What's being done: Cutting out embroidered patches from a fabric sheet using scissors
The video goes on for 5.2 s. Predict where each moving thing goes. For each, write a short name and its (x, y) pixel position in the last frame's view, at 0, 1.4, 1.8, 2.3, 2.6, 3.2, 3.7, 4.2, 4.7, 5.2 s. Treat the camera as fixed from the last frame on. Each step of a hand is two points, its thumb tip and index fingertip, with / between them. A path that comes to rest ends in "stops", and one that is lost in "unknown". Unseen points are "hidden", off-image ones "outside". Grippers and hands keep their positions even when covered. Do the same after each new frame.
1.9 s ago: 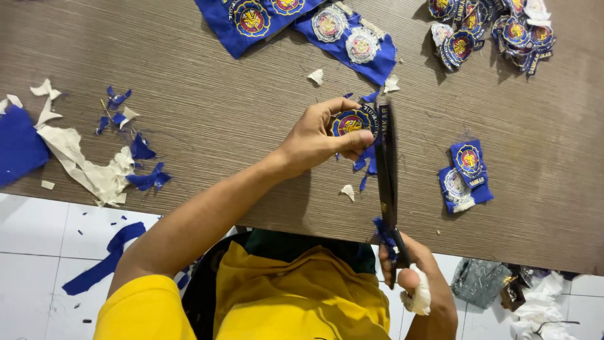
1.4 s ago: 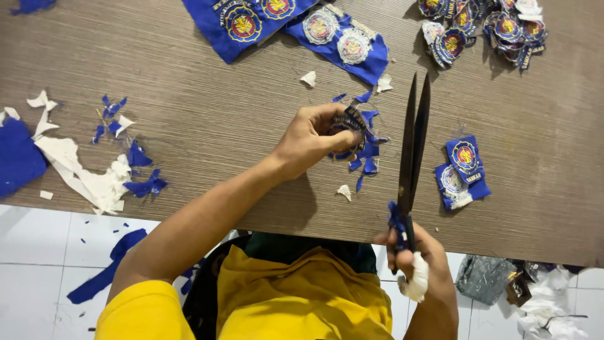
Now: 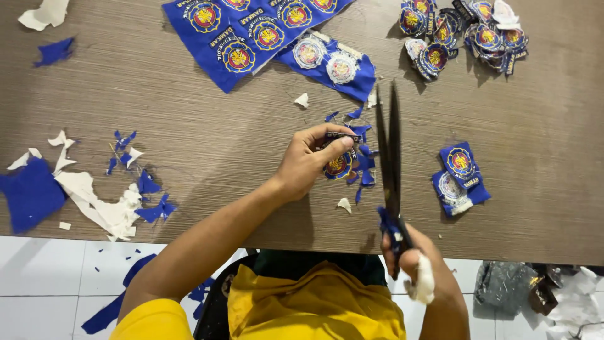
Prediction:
large black scissors: (392, 189) (396, 188) (406, 182) (410, 187) (411, 186) (427, 187) (450, 206) (449, 200) (417, 188) (414, 185)
trimmed embroidered patch: (338, 159) (343, 142) (341, 140) (337, 134) (335, 134) (404, 78) (433, 68) stops
embroidered patch on blue fabric square: (461, 164) (461, 164) (461, 164) (461, 164) (461, 164) (461, 164) (461, 164) (459, 132) (372, 124) (359, 137)
left hand: (350, 141)/(353, 137) (287, 104)/(346, 123) (278, 103)/(347, 123) (353, 145)/(351, 126) (352, 147)/(350, 121) (439, 87)/(424, 82) (452, 165)/(443, 136) (450, 132)/(451, 125) (348, 131)/(367, 114) (364, 147)/(355, 130)
right hand: (415, 259)/(383, 244) (388, 236)/(394, 245) (403, 222)/(413, 240) (404, 227)/(415, 242) (404, 228)/(413, 242) (409, 231)/(406, 242) (417, 252)/(413, 257) (430, 256)/(419, 255) (409, 246)/(407, 243) (409, 246)/(406, 242)

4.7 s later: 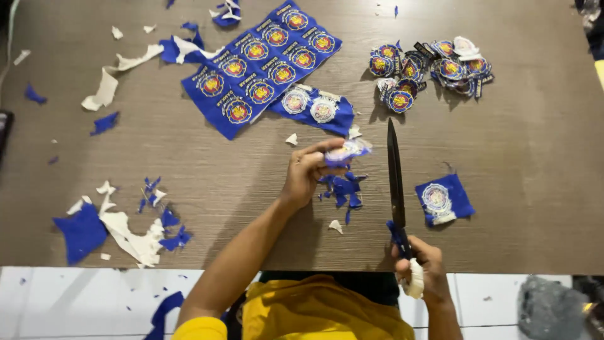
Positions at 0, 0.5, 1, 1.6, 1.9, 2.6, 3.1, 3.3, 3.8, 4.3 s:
large black scissors: (397, 204) (395, 202) (395, 202) (413, 167) (419, 152) (454, 171) (450, 167) (436, 166) (380, 222) (364, 242)
embroidered patch on blue fabric square: (346, 152) (335, 164) (341, 181) (346, 205) (354, 201) (369, 203) (350, 186) (340, 170) (336, 155) (321, 152)
left hand: (326, 160)/(342, 144) (340, 172)/(332, 159) (345, 170)/(344, 164) (358, 190)/(359, 181) (312, 171)/(364, 173) (363, 227)/(379, 184) (360, 193)/(364, 198) (353, 183)/(353, 185) (350, 171)/(343, 170) (328, 156)/(332, 175)
right hand: (394, 258)/(396, 256) (395, 258)/(395, 256) (393, 256)/(396, 255) (371, 210)/(378, 213) (371, 192)/(376, 196) (393, 194)/(395, 202) (374, 200)/(380, 202) (376, 210)/(385, 205) (405, 257)/(391, 251) (379, 290)/(367, 274)

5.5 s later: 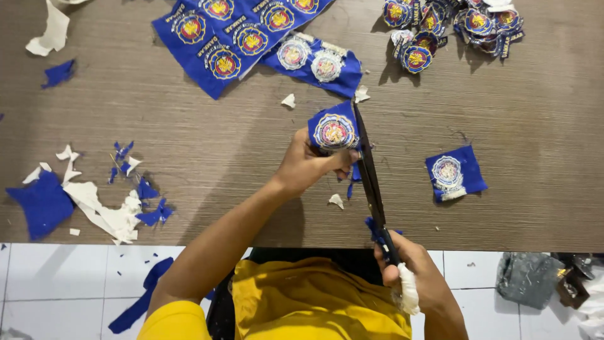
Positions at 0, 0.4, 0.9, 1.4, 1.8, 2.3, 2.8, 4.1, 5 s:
large black scissors: (375, 200) (374, 199) (377, 197) (378, 198) (382, 199) (381, 197) (382, 199) (388, 207) (378, 199)
embroidered patch on blue fabric square: (334, 130) (334, 129) (335, 130) (334, 133) (346, 151) (348, 154) (345, 155) (334, 132) (343, 147)
left hand: (357, 155)/(345, 157) (356, 155)/(345, 152) (356, 156)/(347, 155) (348, 140)/(343, 138) (360, 157)/(356, 149) (361, 161)/(356, 155) (358, 161)/(352, 156) (346, 137)/(339, 125) (352, 148)/(353, 144)
right hand: (372, 264)/(378, 256) (378, 261)/(378, 257) (375, 261)/(384, 258) (380, 260)/(384, 259) (392, 264)/(382, 256) (395, 272)/(379, 257) (390, 267)/(385, 258) (406, 280)/(383, 264) (389, 274)/(378, 260)

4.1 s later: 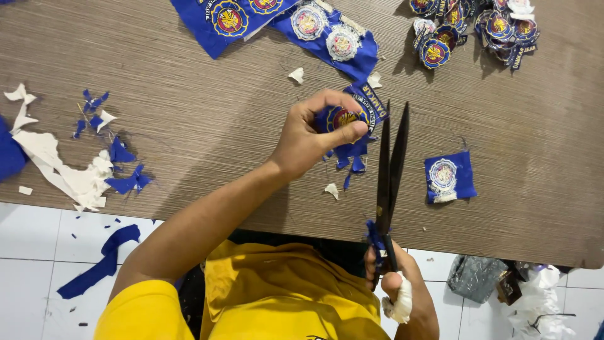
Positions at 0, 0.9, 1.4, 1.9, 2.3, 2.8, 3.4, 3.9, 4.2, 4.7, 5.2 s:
embroidered patch on blue fabric square: (350, 117) (354, 135) (352, 137) (351, 137) (350, 138) (351, 138) (348, 121) (348, 125) (342, 121) (338, 121) (339, 126)
left hand: (362, 125)/(356, 110) (364, 138)/(364, 134) (366, 140)/(364, 122) (366, 143)/(363, 117) (364, 143)/(366, 120) (365, 143)/(369, 118) (360, 129)/(357, 113) (364, 138)/(353, 111) (355, 125)/(344, 111) (358, 137)/(344, 104) (358, 144)/(345, 103)
right hand: (398, 280)/(370, 260) (384, 274)/(368, 255) (382, 262)/(371, 257) (385, 270)/(373, 259) (371, 257)/(375, 259) (375, 260)/(373, 260) (394, 284)/(373, 261) (376, 264)/(376, 262) (370, 261)/(374, 258) (373, 267)/(375, 260) (379, 268)/(376, 257)

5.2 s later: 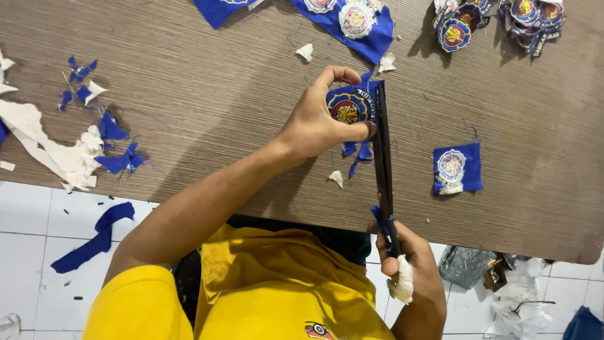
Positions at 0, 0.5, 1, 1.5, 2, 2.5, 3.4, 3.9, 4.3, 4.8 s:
large black scissors: (384, 189) (385, 187) (384, 187) (386, 189) (386, 192) (391, 191) (390, 191) (398, 194) (422, 177) (408, 170)
embroidered patch on blue fabric square: (351, 110) (353, 110) (354, 112) (354, 113) (355, 115) (364, 119) (361, 128) (362, 123) (357, 119) (360, 114)
left hand: (370, 129)/(359, 84) (373, 132)/(360, 84) (372, 134)/(362, 85) (370, 137)/(364, 87) (370, 139)/(367, 90) (378, 121)/(384, 109) (380, 142)/(378, 115) (373, 124)/(363, 102) (375, 119)/(380, 105) (374, 121)/(379, 93)
right hand: (384, 260)/(379, 247) (389, 261)/(379, 246) (391, 261)/(378, 250) (390, 258)/(382, 251) (376, 252)/(384, 254) (408, 272)/(374, 245) (408, 272)/(380, 251) (419, 275)/(378, 248) (414, 263)/(391, 230) (407, 243)/(388, 224)

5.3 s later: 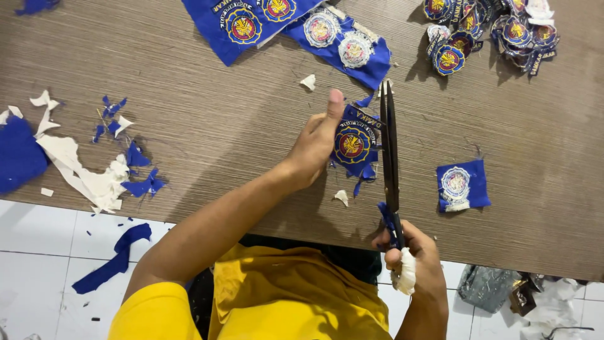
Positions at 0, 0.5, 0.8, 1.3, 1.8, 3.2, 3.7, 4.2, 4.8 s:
large black scissors: (391, 186) (394, 185) (418, 199) (436, 218) (433, 202) (460, 117) (500, 100) (501, 100) (482, 97)
embroidered patch on blue fabric square: (355, 141) (360, 137) (365, 134) (364, 120) (363, 127) (362, 140) (394, 138) (401, 143) (391, 144)
left hand: (339, 96)/(367, 127) (362, 127)/(369, 117) (370, 134)/(371, 113) (365, 126)/(363, 105) (366, 140)/(368, 121) (369, 156)/(363, 124) (368, 162)/(374, 153) (361, 139)/(370, 136) (349, 114)/(371, 101)
right hand: (385, 249)/(383, 241) (381, 247)/(384, 241) (399, 263)/(407, 254) (422, 275)/(459, 273) (418, 255)/(461, 266) (399, 173)/(408, 179) (413, 148)/(426, 156) (415, 152)/(432, 156) (407, 153)/(421, 157)

